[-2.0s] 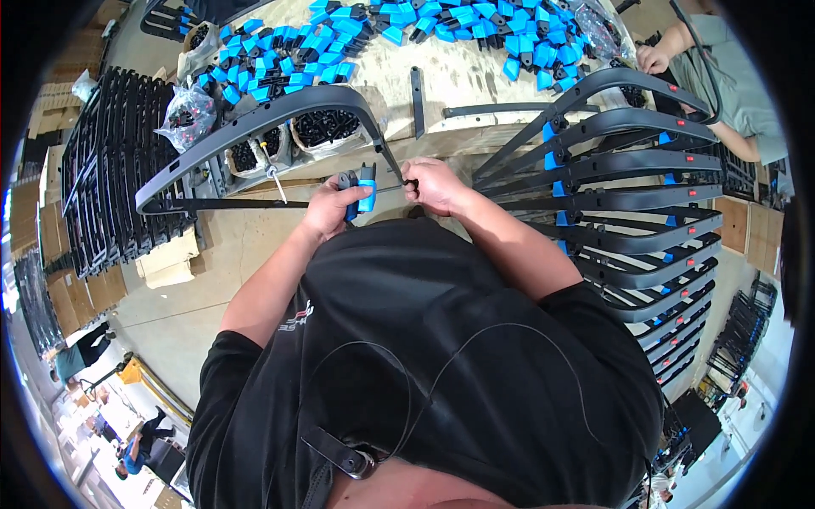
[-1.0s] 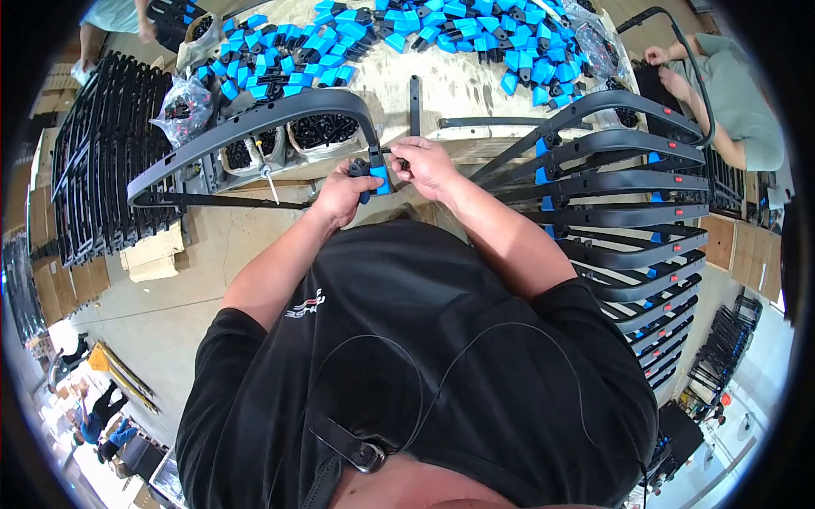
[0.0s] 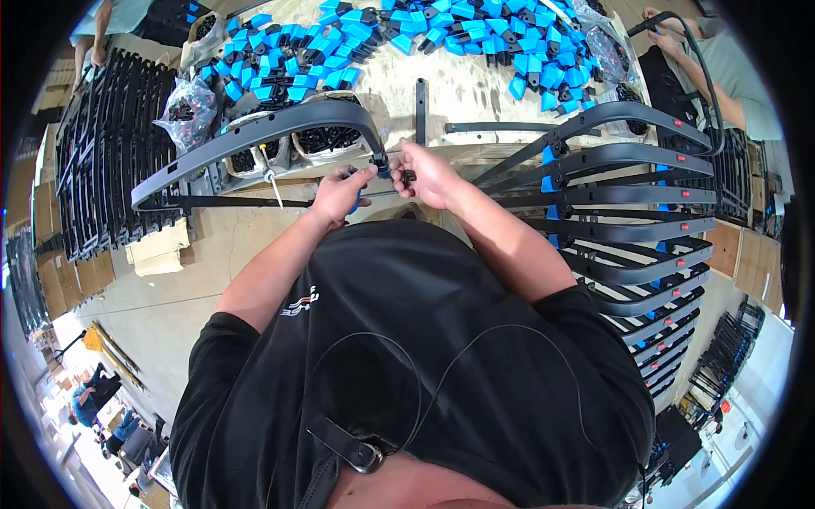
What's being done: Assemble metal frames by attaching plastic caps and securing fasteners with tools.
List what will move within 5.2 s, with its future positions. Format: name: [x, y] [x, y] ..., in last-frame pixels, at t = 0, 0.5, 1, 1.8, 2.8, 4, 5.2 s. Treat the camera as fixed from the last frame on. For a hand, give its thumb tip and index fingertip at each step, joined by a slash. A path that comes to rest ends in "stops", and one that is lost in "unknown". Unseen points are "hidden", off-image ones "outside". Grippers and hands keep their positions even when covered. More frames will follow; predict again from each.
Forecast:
handful of black bolts and nuts: [406, 177] [395, 191] [393, 194] hidden hidden hidden hidden
left hand: [372, 173]/[368, 176] [389, 194]/[392, 180] [387, 193]/[389, 182] [367, 152]/[369, 166] [366, 161]/[368, 168] [366, 165]/[365, 162] [372, 170]/[364, 166]
right hand: [401, 144]/[396, 169] [400, 149]/[370, 173] [394, 154]/[374, 172] [384, 162]/[395, 158] [383, 163]/[393, 159] [383, 163]/[393, 159] [386, 166]/[399, 170]

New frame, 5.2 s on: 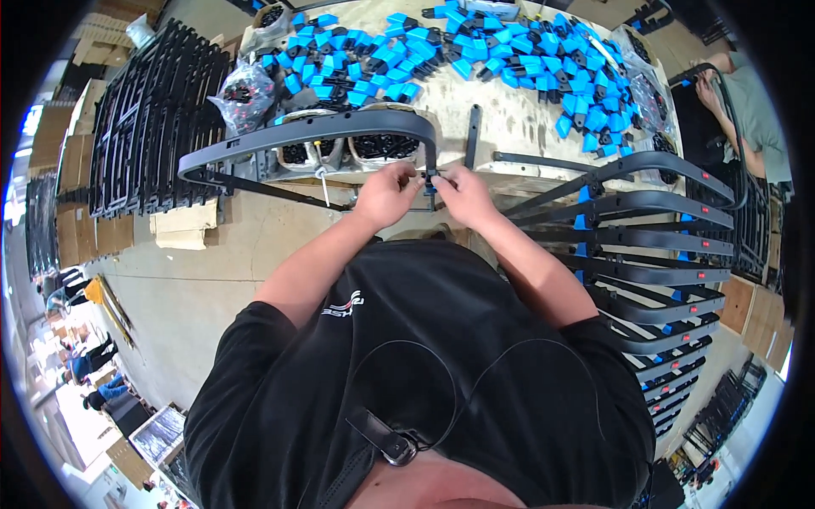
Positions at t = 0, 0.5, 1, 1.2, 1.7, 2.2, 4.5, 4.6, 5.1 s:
blue and black plastic cap: hidden hidden hidden [236, 240] [247, 216] [251, 209] [229, 197] [229, 197] [237, 198]
handful of black bolts and nuts: hidden [363, 208] [269, 227] [270, 227] hidden hidden [244, 221] [246, 219] [255, 212]
left hand: [420, 184]/[413, 179] [356, 223]/[360, 201] [258, 223]/[256, 217] [243, 206]/[243, 204] [215, 196]/[214, 196] [224, 195]/[229, 193] [232, 217]/[229, 208] [233, 217]/[231, 207] [233, 194]/[235, 196]
right hand: [433, 183]/[444, 189] [369, 168]/[340, 189] [268, 197]/[255, 212] [264, 214]/[261, 219] [236, 232]/[252, 224] [240, 221]/[255, 214] [239, 208]/[239, 211] [238, 208]/[239, 211] [246, 193]/[249, 190]

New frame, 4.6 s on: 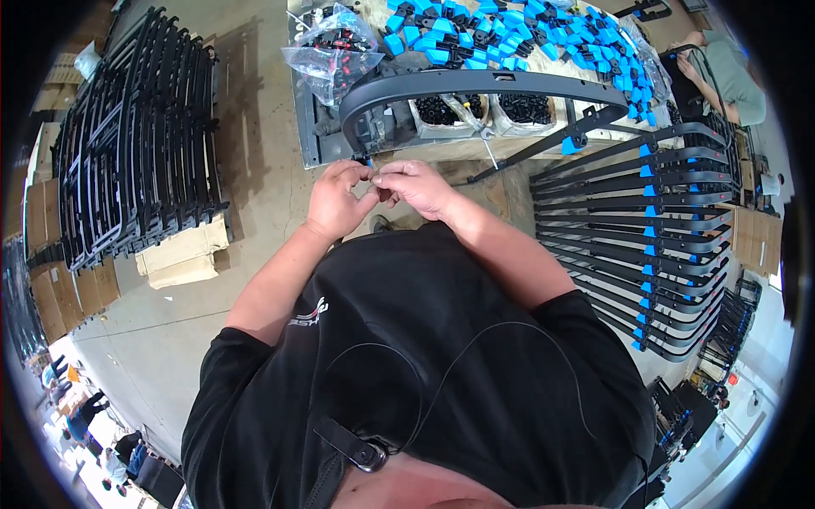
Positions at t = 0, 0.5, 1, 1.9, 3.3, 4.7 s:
silver ratchet wrench: [466, 117] [466, 117] [466, 117] [466, 117] [454, 108] [497, 189]
yellow T-handle hex key: [479, 126] [479, 126] [479, 126] [479, 126] [471, 144] [326, 182]
left hand: [374, 190]/[368, 177] [357, 162]/[348, 169] [357, 164]/[349, 172] [356, 164]/[350, 170] [357, 164]/[350, 171] [325, 159]/[319, 165]
right hand: [379, 178]/[373, 184] [371, 162]/[369, 159] [370, 153]/[372, 168] [370, 150]/[369, 163] [448, 118]/[462, 116] [482, 187]/[486, 195]

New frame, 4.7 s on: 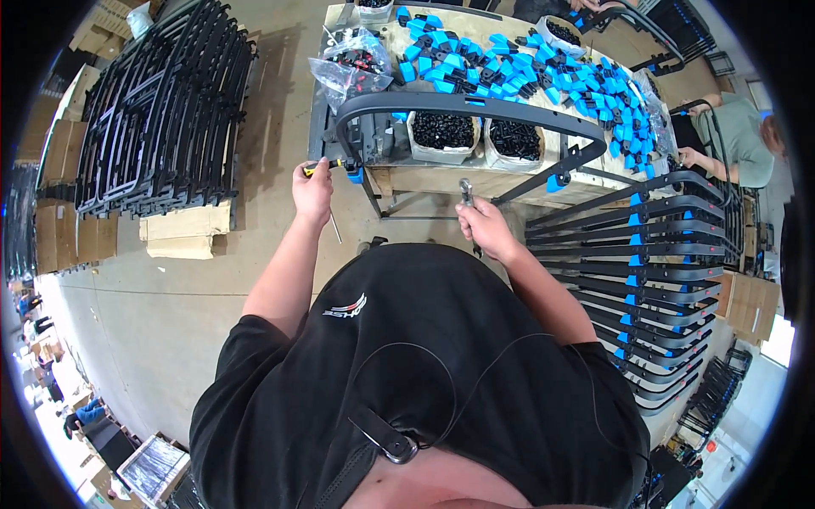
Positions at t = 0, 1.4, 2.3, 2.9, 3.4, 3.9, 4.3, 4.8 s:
silver ratchet wrench: [470, 210] [360, 212] [361, 212] [363, 214] [366, 201] [365, 211] [364, 211] [368, 182]
left hand: [325, 160]/[320, 165] [337, 161]/[337, 164] stops
right hand: [458, 208]/[462, 216] [356, 190]/[359, 190] [353, 190]/[356, 194] [356, 191]/[361, 195] [364, 191]/[372, 191] [354, 199]/[354, 209] [358, 203]/[367, 202] [365, 196]/[375, 192]

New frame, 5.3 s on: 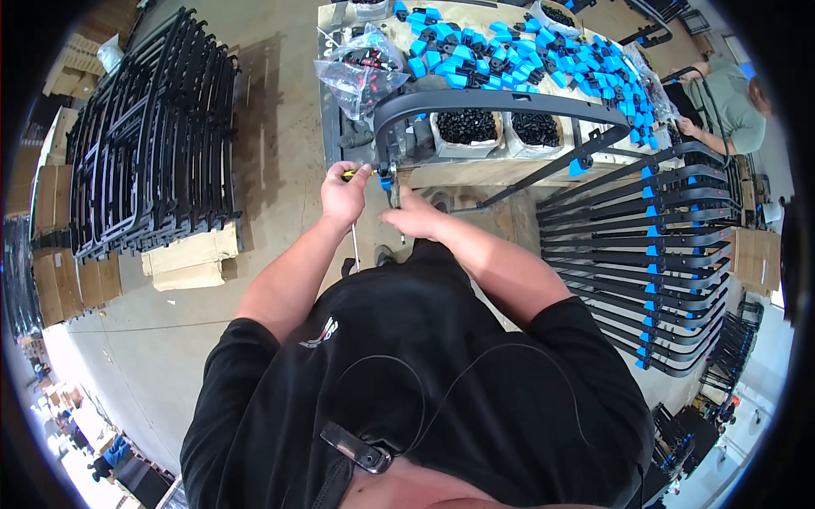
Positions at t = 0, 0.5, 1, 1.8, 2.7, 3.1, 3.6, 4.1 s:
silver ratchet wrench: [396, 200] [394, 205] [402, 195] [510, 218] [547, 187] [568, 192] [573, 189] [576, 189]
yellow T-handle hex key: [350, 187] [352, 189] [353, 187] [396, 181] [602, 177] [581, 168] stops
left hand: [365, 170]/[360, 174] [376, 205]/[368, 208] [375, 193]/[363, 193] [399, 193]/[402, 192] [565, 176]/[547, 157] [582, 176]/[574, 174] [585, 173]/[578, 172] [586, 173]/[582, 174]
right hand: [386, 217]/[395, 197] [388, 225]/[406, 206] [397, 207]/[401, 203] [505, 224]/[501, 221] [601, 174]/[596, 172] [590, 154]/[578, 161] stops

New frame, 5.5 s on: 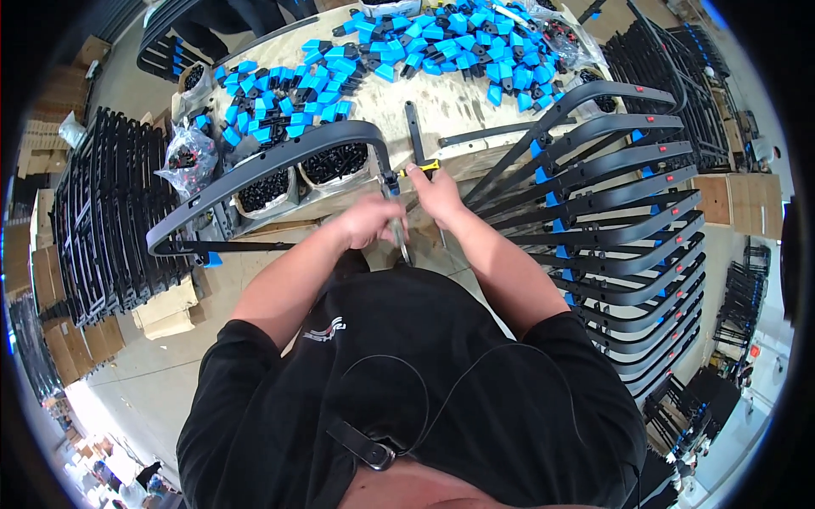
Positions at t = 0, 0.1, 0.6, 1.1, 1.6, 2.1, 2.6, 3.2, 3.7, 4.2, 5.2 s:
silver ratchet wrench: [396, 227] [389, 208] [384, 205] [395, 228] [390, 208] [396, 227] [382, 215] [386, 205] [324, 219] [267, 199] [275, 205]
yellow T-handle hex key: [427, 174] [425, 174] [425, 173] [424, 171] [425, 172] [424, 170] [417, 170] [421, 175] [413, 170] [439, 205] [284, 184]
left hand: [396, 199]/[401, 206] [401, 214]/[400, 221] [398, 204]/[402, 210] [397, 211]/[394, 216] [400, 222]/[384, 212] [397, 208]/[391, 214] [395, 213]/[388, 224] [396, 216]/[376, 208] [337, 224]/[330, 219] [273, 221]/[253, 212] [224, 249]/[216, 251]
right hand: [410, 166]/[417, 176] [408, 164]/[414, 180] [406, 168]/[415, 189] [406, 166]/[413, 184] [407, 168]/[416, 186] [405, 166]/[414, 179] [401, 169]/[417, 177] [416, 223]/[422, 217] [406, 182]/[416, 158] [410, 215]/[427, 203] [389, 182]/[416, 175]

